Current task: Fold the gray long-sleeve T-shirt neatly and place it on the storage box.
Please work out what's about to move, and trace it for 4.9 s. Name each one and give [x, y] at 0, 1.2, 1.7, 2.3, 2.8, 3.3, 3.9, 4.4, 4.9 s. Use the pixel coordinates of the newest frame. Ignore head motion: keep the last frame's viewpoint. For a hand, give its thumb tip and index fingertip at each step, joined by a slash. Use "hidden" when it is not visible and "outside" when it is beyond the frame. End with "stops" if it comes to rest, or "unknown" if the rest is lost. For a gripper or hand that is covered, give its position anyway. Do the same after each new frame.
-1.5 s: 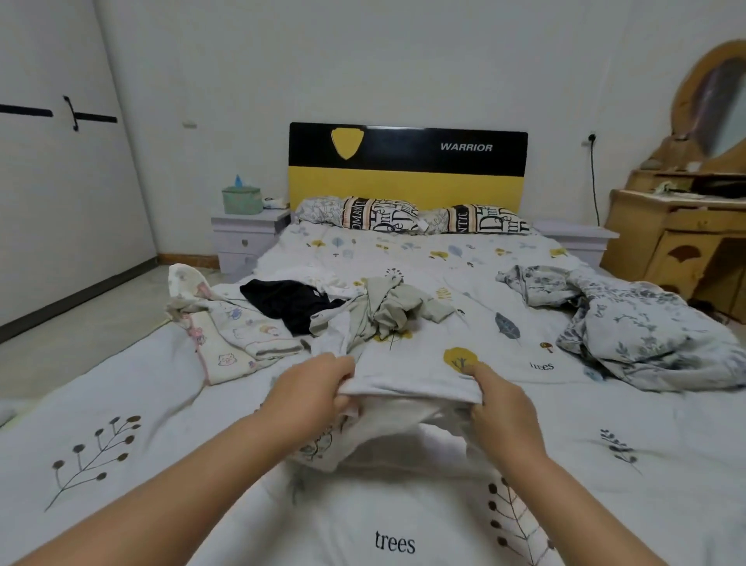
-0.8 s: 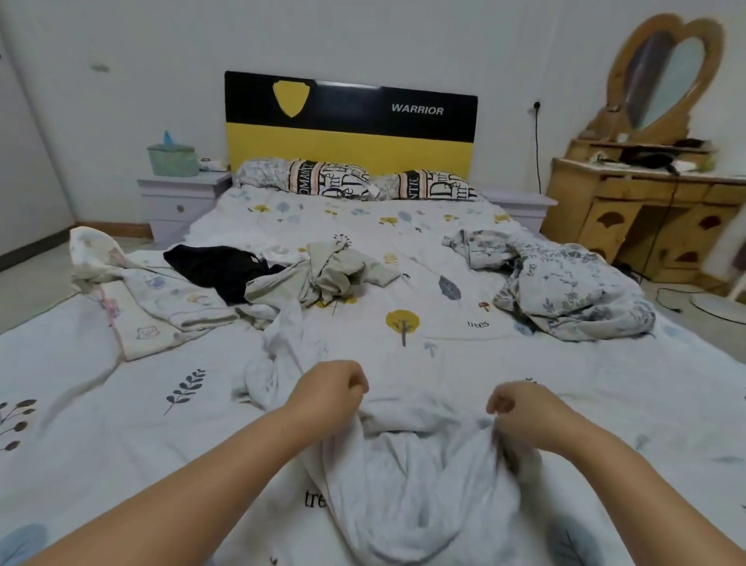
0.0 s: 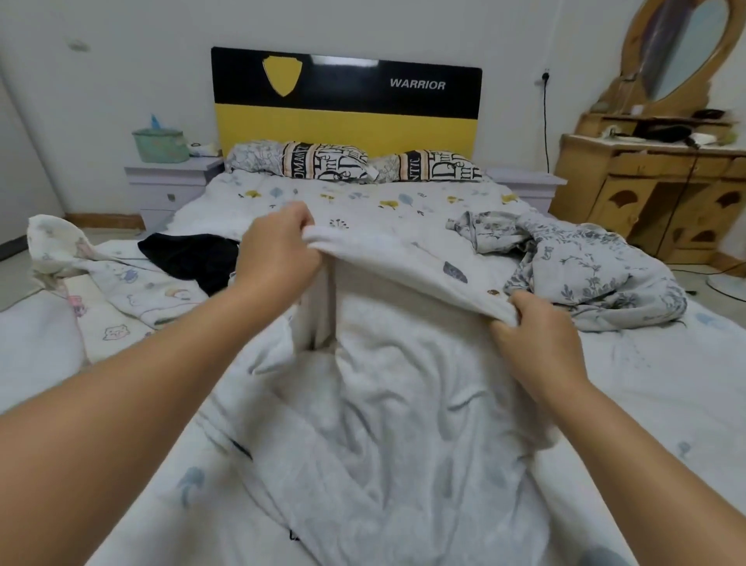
light gray T-shirt with cartoon print: [390, 403] [496, 416] [448, 415] [423, 411] [389, 404] [444, 396] [380, 447] [346, 410] [302, 377]
left hand: [304, 240]/[309, 235] [482, 299]/[490, 272] [416, 324]/[400, 317] [429, 333]/[422, 302] [335, 339]/[330, 336] [246, 374]/[231, 388] [188, 438]/[164, 462] [238, 337]/[241, 317] [200, 287]/[201, 299]
right hand: [499, 316]/[504, 326] [653, 390]/[651, 401] [528, 333]/[533, 334] [463, 321]/[477, 297] [433, 344]/[436, 331] [354, 454]/[356, 450] outside [341, 343]/[338, 330] [346, 296]/[346, 298]

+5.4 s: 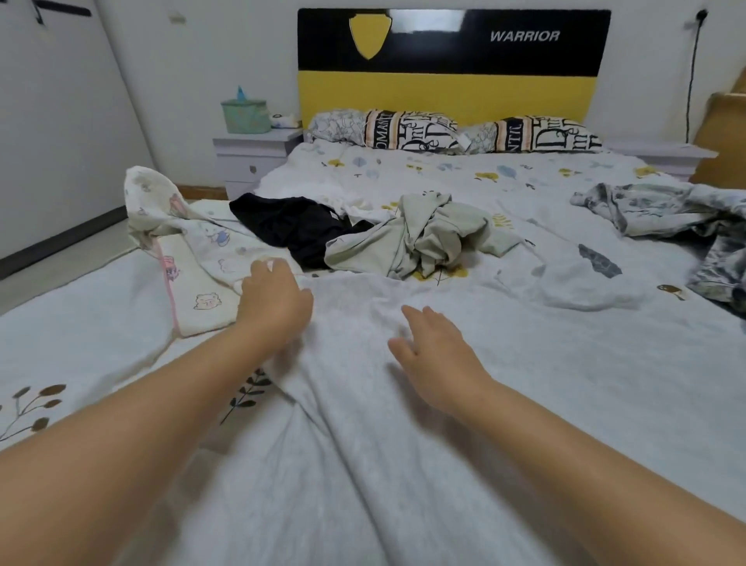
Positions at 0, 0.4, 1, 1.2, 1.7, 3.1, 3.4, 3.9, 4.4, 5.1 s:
light gray T-shirt with cartoon print: [478, 426] [536, 466] [520, 470] [552, 478] [508, 505] [539, 499] [486, 450] [465, 442] [474, 450] [579, 495]
left hand: [301, 283]/[277, 265] [303, 320]/[306, 304] [269, 310]/[249, 278] [350, 352]/[337, 304] [473, 417]/[455, 350] outside [590, 460]/[612, 484] outside/[671, 440] [680, 396]/[647, 374] outside
right hand: [393, 333]/[403, 298] outside/[193, 528] outside/[168, 520] [387, 438]/[422, 373] [607, 470]/[596, 410] outside outside outside outside outside

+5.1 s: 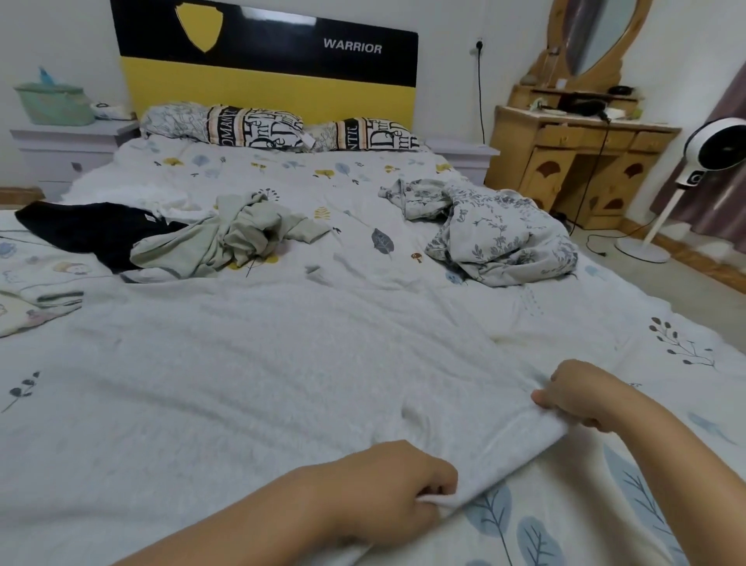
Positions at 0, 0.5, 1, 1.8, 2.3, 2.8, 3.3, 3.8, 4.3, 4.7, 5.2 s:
light gray T-shirt with cartoon print: [280, 385] [270, 405] [270, 395] [334, 362] [346, 359] [336, 372] [328, 376] [327, 379] [329, 386] [327, 385] [270, 380]
left hand: [445, 499]/[434, 504] [422, 416]/[398, 417] [441, 430]/[413, 401] [324, 263]/[317, 270] [341, 254]/[336, 253] [321, 332]/[341, 340] [337, 314]/[333, 296] [348, 305]/[343, 300] [384, 316]/[383, 289] [376, 324]/[370, 296] [367, 346]/[362, 316]
right hand: [537, 394]/[560, 403] [443, 392]/[448, 378] [427, 394]/[422, 353] [407, 265]/[411, 269] [413, 256]/[407, 257] [445, 312]/[443, 313] [396, 308]/[399, 311] [425, 318]/[432, 297] [389, 300]/[396, 278] [384, 309]/[395, 285] [377, 340]/[390, 317]

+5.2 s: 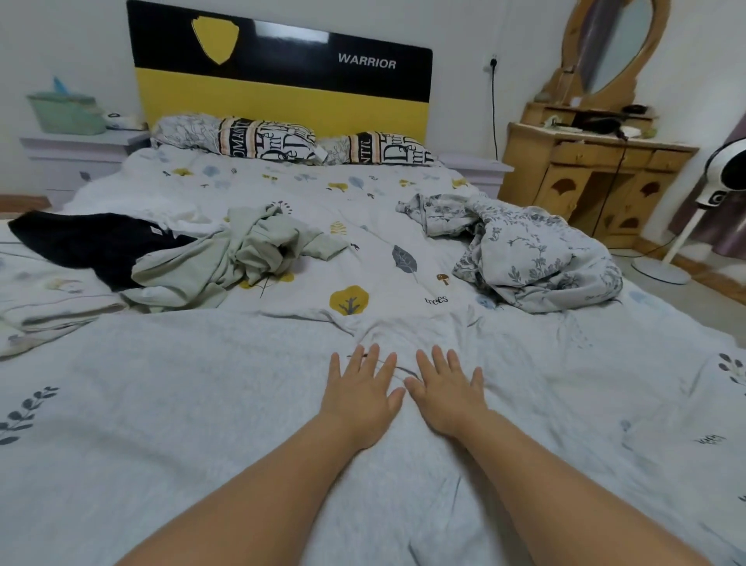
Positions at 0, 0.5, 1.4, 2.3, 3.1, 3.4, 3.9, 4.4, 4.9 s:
light gray T-shirt with cartoon print: [286, 420] [292, 508] outside [309, 485] [299, 376] [298, 377] [310, 369] [303, 370] [307, 359]
left hand: [399, 384]/[390, 347] [325, 548]/[328, 485] outside [102, 545]/[69, 563] [137, 297]/[151, 285] [163, 297]/[154, 291] [272, 331]/[262, 306] [255, 364]/[249, 327] [338, 367]/[339, 326]
right hand: [409, 375]/[420, 348] [523, 515]/[482, 448] outside [570, 502]/[582, 524] [438, 284]/[449, 298] [423, 304]/[438, 284] [403, 317]/[426, 301] [419, 345]/[443, 323] [482, 347]/[481, 332]

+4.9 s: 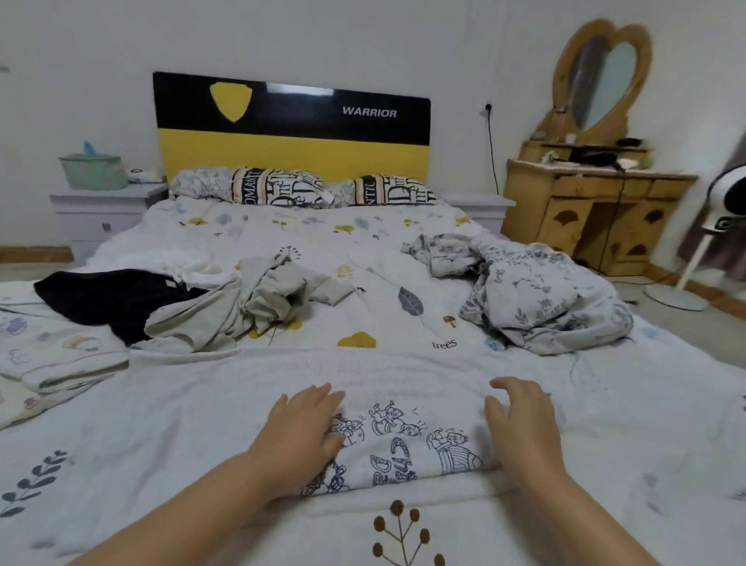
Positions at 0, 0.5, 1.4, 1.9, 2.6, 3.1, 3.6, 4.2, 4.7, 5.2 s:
light gray T-shirt with cartoon print: [315, 414] [340, 407] [342, 405] [251, 416] [285, 428] [262, 430] [248, 428] [281, 415] [330, 420] [330, 425]
left hand: [346, 423]/[346, 379] [486, 392]/[481, 373] [397, 349]/[404, 332] [231, 369]/[224, 357] [291, 389]/[281, 354] [234, 366]/[226, 344] [132, 395]/[128, 366] [270, 321]/[278, 300] [304, 323]/[321, 314] [313, 364]/[311, 336]
right hand: [492, 398]/[490, 381] [515, 413]/[551, 412] [385, 409]/[370, 399] [235, 435]/[226, 406] [324, 371]/[348, 337] [320, 383]/[339, 350] [62, 553]/[114, 458] [301, 401]/[309, 418] [393, 391]/[401, 374] [361, 396]/[377, 375]

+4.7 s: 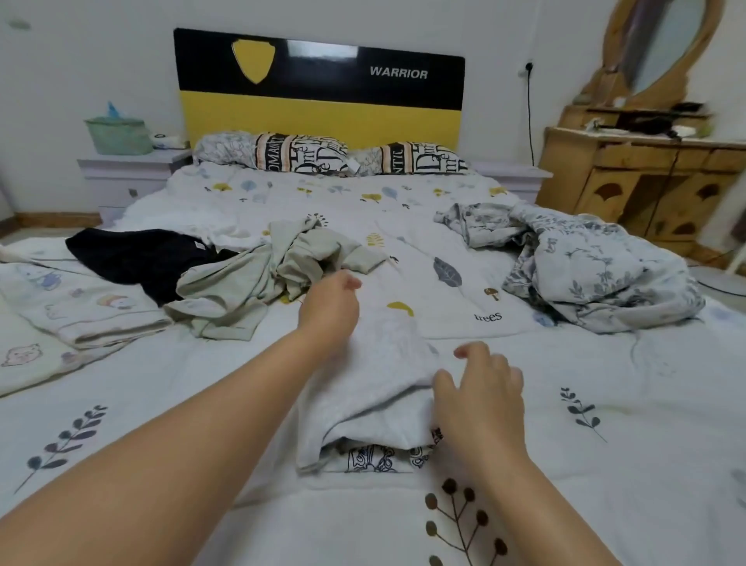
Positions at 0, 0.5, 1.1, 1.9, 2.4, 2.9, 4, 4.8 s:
light gray T-shirt with cartoon print: [373, 391] [370, 396] [364, 391] [333, 445] hidden hidden hidden outside
left hand: [344, 287]/[361, 278] [352, 331]/[349, 302] [317, 333]/[287, 321] [281, 403]/[281, 326] unknown
right hand: [446, 363]/[454, 345] [405, 367]/[419, 346] [403, 347]/[429, 322] [367, 397]/[380, 336] unknown

